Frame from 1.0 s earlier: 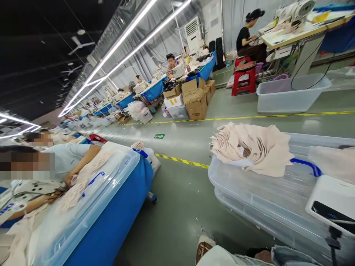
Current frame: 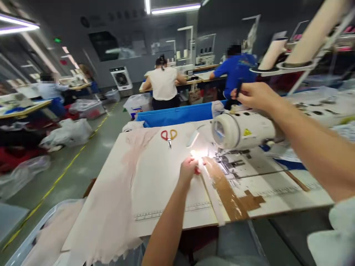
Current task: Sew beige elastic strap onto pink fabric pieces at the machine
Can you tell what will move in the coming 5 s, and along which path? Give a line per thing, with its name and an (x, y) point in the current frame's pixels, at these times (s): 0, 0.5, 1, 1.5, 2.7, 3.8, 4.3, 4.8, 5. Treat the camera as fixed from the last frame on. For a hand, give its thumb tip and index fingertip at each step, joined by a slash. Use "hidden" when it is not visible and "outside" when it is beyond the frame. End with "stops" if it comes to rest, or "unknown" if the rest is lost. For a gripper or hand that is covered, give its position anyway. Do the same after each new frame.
beige elastic strap: (210, 186) (208, 177) (205, 171) (205, 169) (211, 170) (206, 168) (202, 167) stops
left hand: (208, 156)/(207, 159) (213, 155)/(210, 154) (208, 148)/(207, 147) (209, 149)/(208, 148) (200, 153)/(201, 155) (207, 154)/(206, 154) (208, 153)/(206, 157) (209, 151)/(205, 145) (208, 152)/(203, 145)
right hand: (250, 82)/(249, 90) (218, 173)/(216, 173) (211, 166)/(214, 166) (212, 167)/(213, 166) (217, 160)/(214, 162) (215, 159)/(210, 154) (212, 159)/(208, 156) (207, 162)/(208, 162) (209, 164)/(208, 166)

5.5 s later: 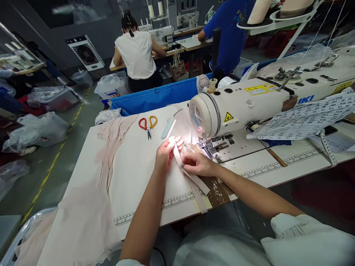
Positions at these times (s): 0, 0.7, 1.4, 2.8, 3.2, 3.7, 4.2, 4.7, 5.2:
beige elastic strap: (180, 161) (177, 174) (185, 165) (181, 160) (180, 157) (180, 156) (180, 155) (182, 154) (180, 158)
left hand: (185, 140)/(184, 136) (174, 138)/(178, 137) (182, 141)/(178, 147) (184, 143)/(182, 147) (180, 140)/(181, 142) (187, 145)/(185, 149) (185, 143)/(183, 147) (185, 143)/(184, 148) (188, 148)/(180, 154)
right hand: (193, 167)/(193, 167) (199, 182)/(203, 188) (193, 149)/(196, 150) (191, 165)/(195, 163) (191, 162)/(195, 162) (190, 161)/(194, 161) (191, 161)/(195, 161) (189, 152)/(194, 153) (192, 147)/(195, 148)

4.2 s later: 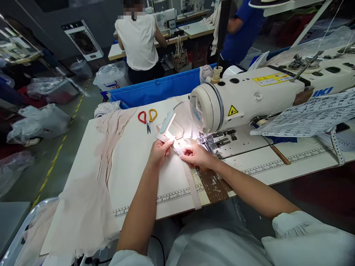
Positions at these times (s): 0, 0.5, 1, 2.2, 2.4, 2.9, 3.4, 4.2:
left hand: (184, 137)/(182, 141) (184, 137)/(183, 143) (187, 143)/(179, 149) (184, 138)/(184, 141) (184, 138)/(183, 141) (182, 139)/(182, 139) (185, 146)/(184, 146) (181, 145)/(179, 143)
right hand: (190, 156)/(194, 157) (188, 147)/(193, 149) (192, 142)/(194, 143) (189, 155)/(193, 156) (189, 155)/(192, 156) (189, 150)/(191, 151) (193, 143)/(190, 137) (193, 143)/(190, 139)

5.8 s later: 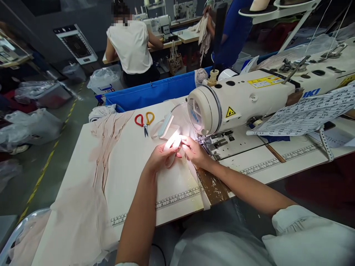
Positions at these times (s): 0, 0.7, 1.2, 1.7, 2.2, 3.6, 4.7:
beige elastic strap: (180, 151) (179, 146) (179, 146) (179, 146) (177, 148) (177, 153) (184, 157)
left hand: (188, 146)/(187, 148) (186, 140)/(185, 134) (186, 140)/(184, 135) (186, 141)/(184, 135) (184, 139)/(182, 134) (180, 136)/(181, 145) (178, 135)/(180, 139)
right hand: (192, 144)/(185, 137) (186, 145)/(189, 149) (186, 145)/(190, 149) (186, 146)/(190, 150) (184, 148)/(189, 151) (187, 150)/(187, 143) (189, 148)/(196, 152)

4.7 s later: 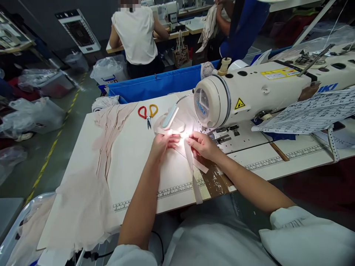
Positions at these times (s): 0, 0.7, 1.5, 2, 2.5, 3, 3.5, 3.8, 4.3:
beige elastic strap: (187, 149) (179, 154) (182, 149) (179, 151) (183, 149) (181, 149) stops
left hand: (181, 128)/(183, 132) (181, 130)/(181, 136) (189, 136)/(187, 140) (183, 131)/(183, 132) (193, 140)/(189, 144) (187, 134)/(185, 138) (185, 133)/(184, 137) (183, 132)/(183, 133) (180, 131)/(182, 130)
right hand: (193, 140)/(199, 145) (189, 148)/(192, 150) (191, 146)/(192, 147) (189, 156)/(193, 155) (192, 146)/(195, 148) (191, 153)/(194, 153) (191, 151)/(193, 152) (190, 154)/(195, 154) (191, 152)/(197, 155)

